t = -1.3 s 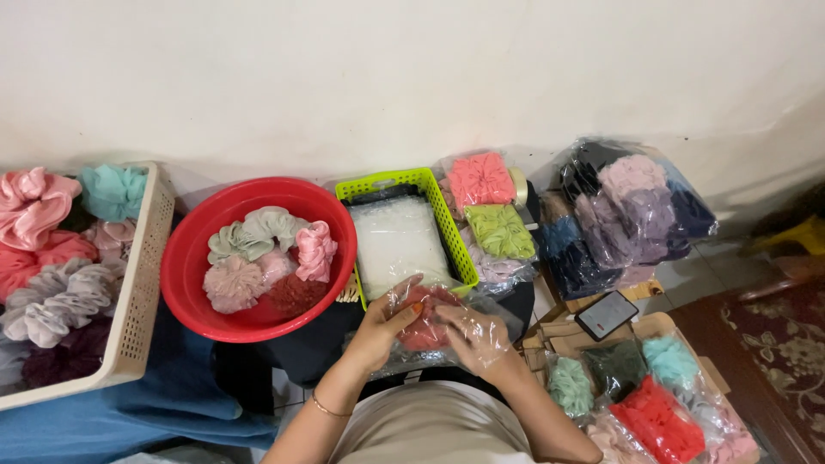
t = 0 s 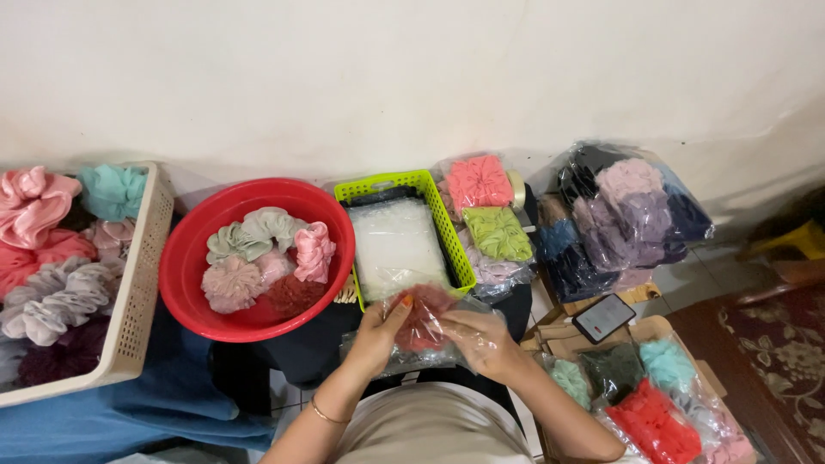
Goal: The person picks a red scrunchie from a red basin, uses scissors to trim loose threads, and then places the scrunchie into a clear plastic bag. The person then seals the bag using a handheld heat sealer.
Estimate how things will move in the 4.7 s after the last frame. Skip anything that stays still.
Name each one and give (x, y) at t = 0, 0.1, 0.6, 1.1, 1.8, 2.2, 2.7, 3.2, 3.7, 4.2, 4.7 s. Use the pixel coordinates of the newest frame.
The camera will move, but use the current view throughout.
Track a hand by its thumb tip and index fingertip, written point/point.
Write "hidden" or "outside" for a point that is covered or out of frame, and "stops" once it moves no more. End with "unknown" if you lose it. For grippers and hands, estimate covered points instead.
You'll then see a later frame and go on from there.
red scrunchie: (423, 320) (423, 319) (422, 326) (414, 329) (387, 303) (400, 303) (437, 329) (420, 317) (407, 313) (427, 344) (430, 357)
clear plastic bag: (445, 327) (445, 326) (448, 333) (445, 332) (410, 299) (414, 292) (429, 308) (418, 300) (403, 304) (426, 326) (426, 345)
left hand: (410, 303)/(417, 304) (407, 303)/(421, 295) (430, 333)/(430, 310) (428, 334)/(429, 317) (386, 303)/(392, 275) (404, 310)/(401, 283) (415, 323)/(406, 262) (379, 284)/(389, 278) (355, 280)/(365, 275) (400, 313)/(413, 308) (400, 324)/(408, 295)
right hand: (450, 333)/(435, 322) (437, 329)/(433, 316) (436, 357)/(421, 317) (437, 339)/(418, 319) (495, 321)/(493, 319) (433, 305)/(427, 288) (448, 308)/(443, 310) (443, 332)/(446, 299) (456, 328)/(460, 338) (451, 281)/(447, 281) (438, 324)/(433, 314)

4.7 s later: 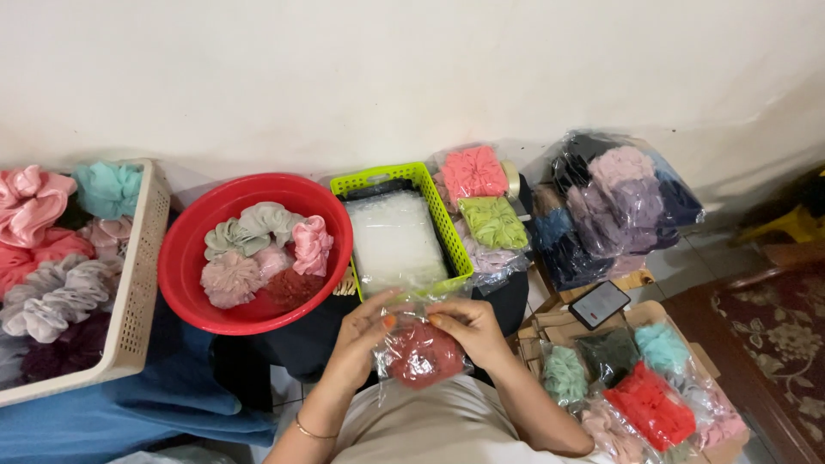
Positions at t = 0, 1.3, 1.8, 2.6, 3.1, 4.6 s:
red scrunchie: (424, 353) (426, 338) (446, 329) (390, 281) (393, 283) (410, 281)
clear plastic bag: (420, 342) (426, 339) (444, 329) (387, 281) (388, 282) (406, 282)
left hand: (393, 321)/(400, 291) (415, 351)/(398, 301) (431, 351)/(434, 333) (382, 294)/(375, 276) (379, 296)/(374, 291) (394, 298)/(371, 316)
right hand: (431, 319)/(426, 310) (476, 343)/(466, 288) (474, 340)/(487, 281) (543, 221)/(537, 217) (536, 211)/(530, 223) (545, 228)/(551, 239)

